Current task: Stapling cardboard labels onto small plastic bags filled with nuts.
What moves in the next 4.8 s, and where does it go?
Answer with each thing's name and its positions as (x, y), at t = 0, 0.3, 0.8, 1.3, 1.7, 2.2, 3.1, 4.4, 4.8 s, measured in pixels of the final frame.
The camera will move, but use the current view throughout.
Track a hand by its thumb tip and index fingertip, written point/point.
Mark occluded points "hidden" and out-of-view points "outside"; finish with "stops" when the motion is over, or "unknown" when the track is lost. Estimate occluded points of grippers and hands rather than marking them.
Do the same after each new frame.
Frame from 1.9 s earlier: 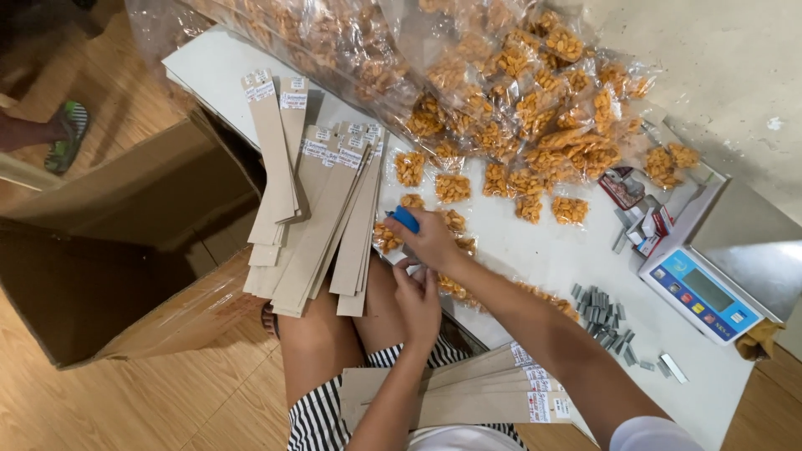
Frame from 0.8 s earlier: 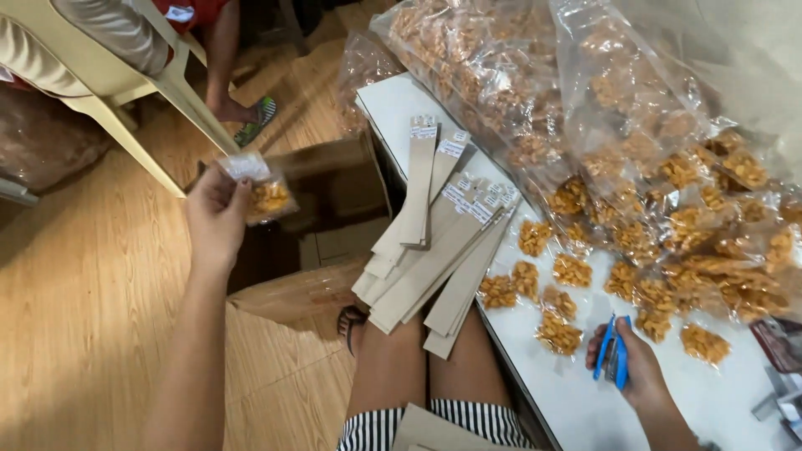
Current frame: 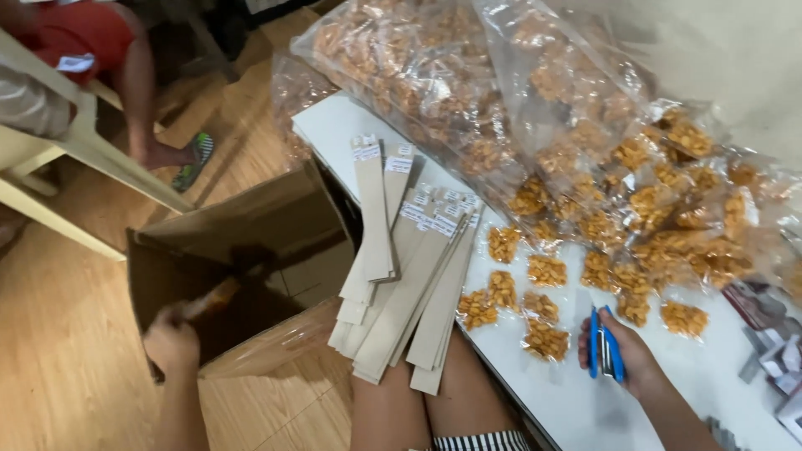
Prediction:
blue stapler: (604, 346) (606, 347) (613, 349) (615, 350) (618, 350) (620, 350) (622, 351) stops
cardboard strip with nut packets: (211, 301) (262, 324) stops
open cardboard box: (238, 276) (240, 286) (258, 312) stops
small stack of cardboard strips: (375, 215) (375, 215) (375, 215) (375, 211) (384, 218) (395, 223) (410, 190) (406, 211) (406, 211)
stack of labeled cardboard strips: (429, 291) (429, 291) (429, 291) (429, 291) (429, 291) (429, 291) (429, 291) (489, 317) (505, 317)
left hand: (176, 327)/(182, 303) (258, 359)/(259, 346) (306, 371)/(300, 351) (409, 269)/(372, 252) (410, 262)/(375, 237) (405, 250)/(386, 260) (456, 248)/(405, 193) (511, 379)/(473, 338) (536, 373)/(486, 341)
right hand: (601, 309)/(584, 326) (606, 310)/(587, 328) (608, 314)/(593, 334) (608, 314)/(592, 330) (610, 316)/(595, 332) (613, 316)/(597, 331) (614, 316)/(598, 332) (616, 322)/(600, 337) (617, 322)/(600, 337)

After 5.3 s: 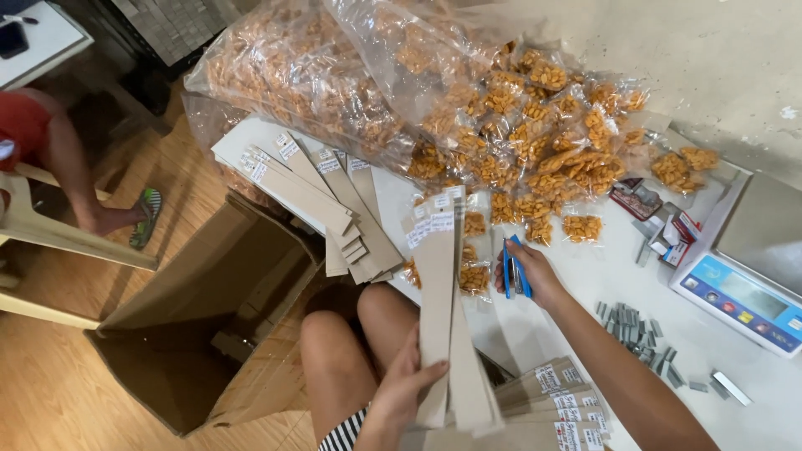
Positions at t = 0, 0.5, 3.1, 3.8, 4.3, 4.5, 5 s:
blue stapler: (515, 268) (515, 267) (482, 221) (463, 333) (497, 354) (493, 296) (494, 268)
stack of labeled cardboard strips: (447, 307) (297, 191) (328, 168) stops
labeled cardboard strip: hidden hidden (323, 324) (382, 244) (407, 234) (428, 227) (423, 224)
small nut packet: hidden hidden (480, 280) (472, 288) (465, 345) (484, 336) (487, 324)
left hand: (445, 360)/(433, 319) (312, 207)/(285, 199) (351, 401)/(345, 391) (426, 292)/(403, 278) (440, 290)/(428, 274) (460, 295)/(448, 277) (471, 306)/(446, 278)
right hand: (506, 240)/(499, 261) (504, 239)/(497, 257) (480, 237)/(475, 205) (466, 335)/(464, 316) (485, 365)/(480, 343) (483, 319)/(484, 289) (474, 269)/(481, 257)

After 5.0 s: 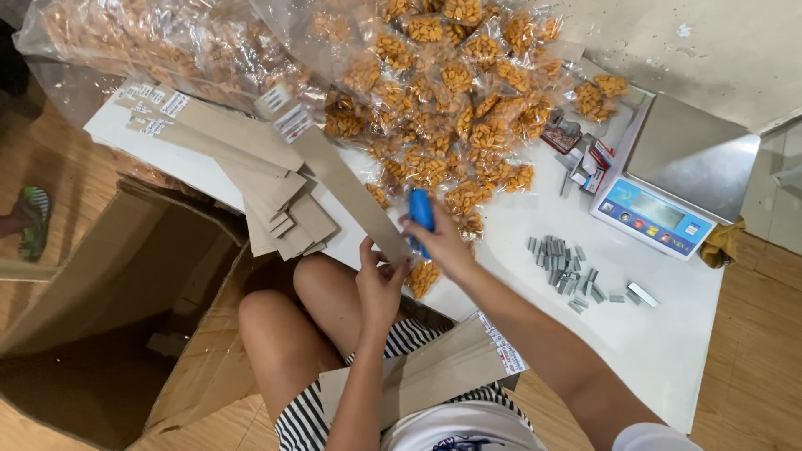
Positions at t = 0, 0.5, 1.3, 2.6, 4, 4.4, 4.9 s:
blue stapler: (421, 218) (409, 216) (464, 253) (440, 199) (395, 199) (404, 177) (399, 210)
labeled cardboard strip: (341, 182) (362, 188) (352, 181) (349, 211) (376, 206) (364, 221) (367, 216)
small nut packet: (451, 251) (451, 251) (414, 270) (423, 272) (425, 281) (431, 289) (432, 285)
small nut packet: hidden hidden (437, 214) (431, 215) (419, 276) stops
small nut packet: (372, 198) (372, 198) (372, 198) (372, 198) hidden (383, 197) (414, 264)
left hand: (404, 261)/(375, 236) (407, 267)/(385, 243) (381, 251)/(375, 235) (390, 261)/(379, 248) (394, 261)/(384, 245) (383, 260)/(371, 245) (387, 257)/(373, 241)
right hand: (401, 222)/(408, 209) (393, 212)/(401, 236) (449, 269)/(447, 243) (431, 210)/(426, 187) (378, 192)/(380, 212) (399, 191)/(400, 166) (395, 231)/(390, 199)

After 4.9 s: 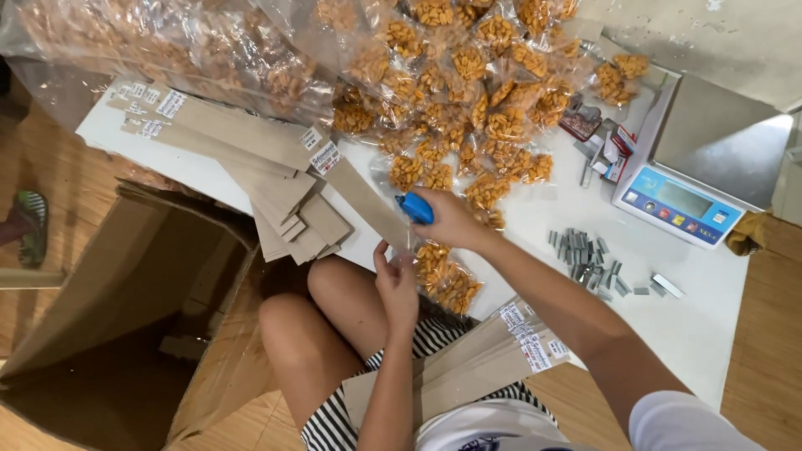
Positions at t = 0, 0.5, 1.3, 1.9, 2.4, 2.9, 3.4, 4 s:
blue stapler: (416, 208) (398, 201) (426, 194) (390, 201) (455, 194) (468, 199) (440, 215) (398, 194)
labeled cardboard strip: (382, 215) (382, 220) (385, 236) (387, 234) (414, 247) (414, 244) stops
small nut packet: hidden hidden (401, 240) (426, 268) (446, 270) (445, 269) hidden hidden
small nut packet: hidden hidden hidden hidden (452, 219) (455, 220) (437, 262) (437, 268)
left hand: (405, 257)/(390, 241) (406, 258)/(392, 250) (378, 254)/(386, 243) (401, 260)/(388, 250) (418, 266)/(424, 273) (420, 267)/(408, 246) (400, 260)/(403, 244) (407, 259)/(403, 252)
right hand: (412, 230)/(405, 196) (382, 195)/(387, 197) (410, 221)/(413, 193) (371, 200)/(376, 201) (450, 205)/(461, 177) (469, 214)/(472, 190) (427, 246)/(430, 212) (382, 191)/(388, 209)

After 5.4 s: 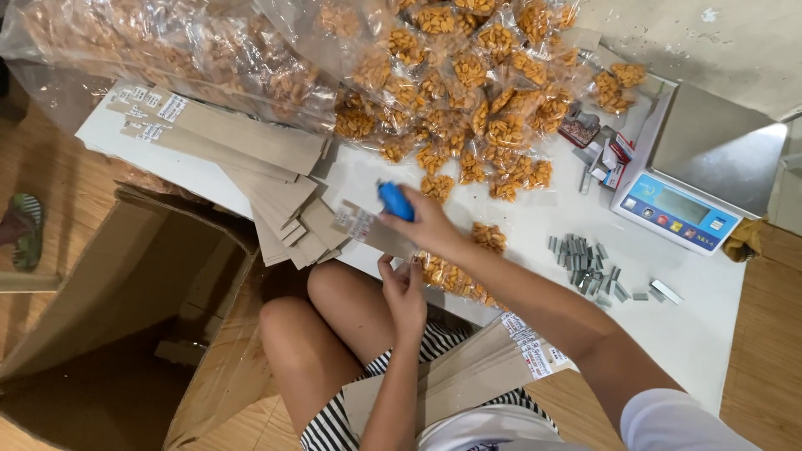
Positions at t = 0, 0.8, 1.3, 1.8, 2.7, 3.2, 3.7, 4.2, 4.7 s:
blue stapler: (396, 200) (519, 201) (407, 208) (381, 200) (413, 157) (386, 204) (369, 203) (430, 186) (384, 199)
labeled cardboard strip: (420, 257) (433, 260) (434, 259) (438, 262) (432, 260) (436, 256) (447, 261) stops
small nut packet: (489, 238) (480, 234) (433, 257) (433, 269) (425, 260) hidden hidden hidden hidden
small nut packet: (436, 187) (436, 187) (436, 187) (436, 187) (436, 187) (436, 187) (436, 187) (412, 205) (413, 255)
left hand: (414, 265)/(402, 255) (409, 261)/(394, 247) (403, 255)/(396, 241) (406, 262)/(394, 255) (390, 258)/(380, 245) (394, 260)/(382, 244) (405, 263)/(389, 257) (379, 261)/(375, 251) (387, 261)/(380, 250)
right hand: (378, 225)/(384, 204) (501, 229)/(510, 195) (414, 231)/(396, 207) (364, 201)/(371, 214) (408, 178)/(409, 149) (391, 230)/(382, 203) (349, 208)/(362, 221) (410, 201)/(417, 174) (385, 221)/(381, 199)

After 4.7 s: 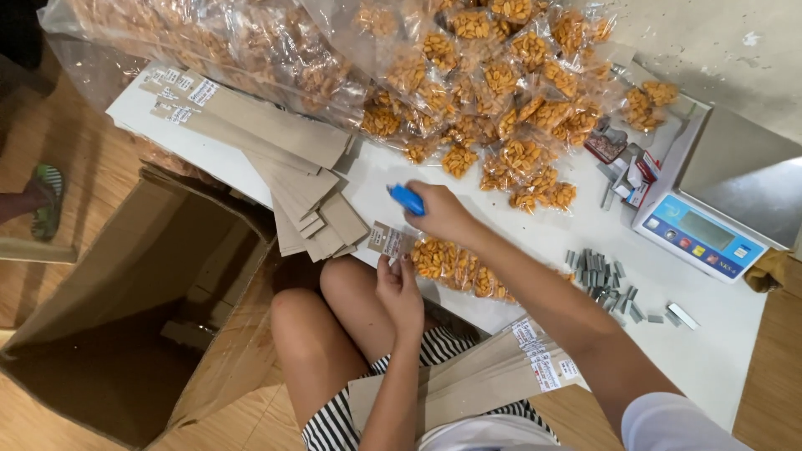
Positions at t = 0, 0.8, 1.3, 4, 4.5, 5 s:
blue stapler: (406, 199) (434, 194) (464, 220) (643, 110) (522, 179) (504, 235)
labeled cardboard strip: (457, 267) (463, 268) (170, 360) hidden hidden hidden
labeled cardboard strip: hidden hidden hidden (348, 259) (430, 197) (433, 180)
small nut packet: (430, 257) (444, 265) (157, 379) hidden hidden hidden
small nut packet: hidden hidden hidden (483, 238) (483, 238) (496, 280)
left hand: (403, 261)/(397, 250) (417, 262)/(421, 264) (123, 362)/(132, 372) (376, 341)/(367, 324) (462, 259)/(443, 240) (460, 238)/(454, 226)
right hand: (405, 221)/(403, 198) (424, 166)/(419, 183) (457, 188)/(446, 211) (651, 132)/(656, 133) (525, 192)/(523, 167) (494, 256)/(488, 221)

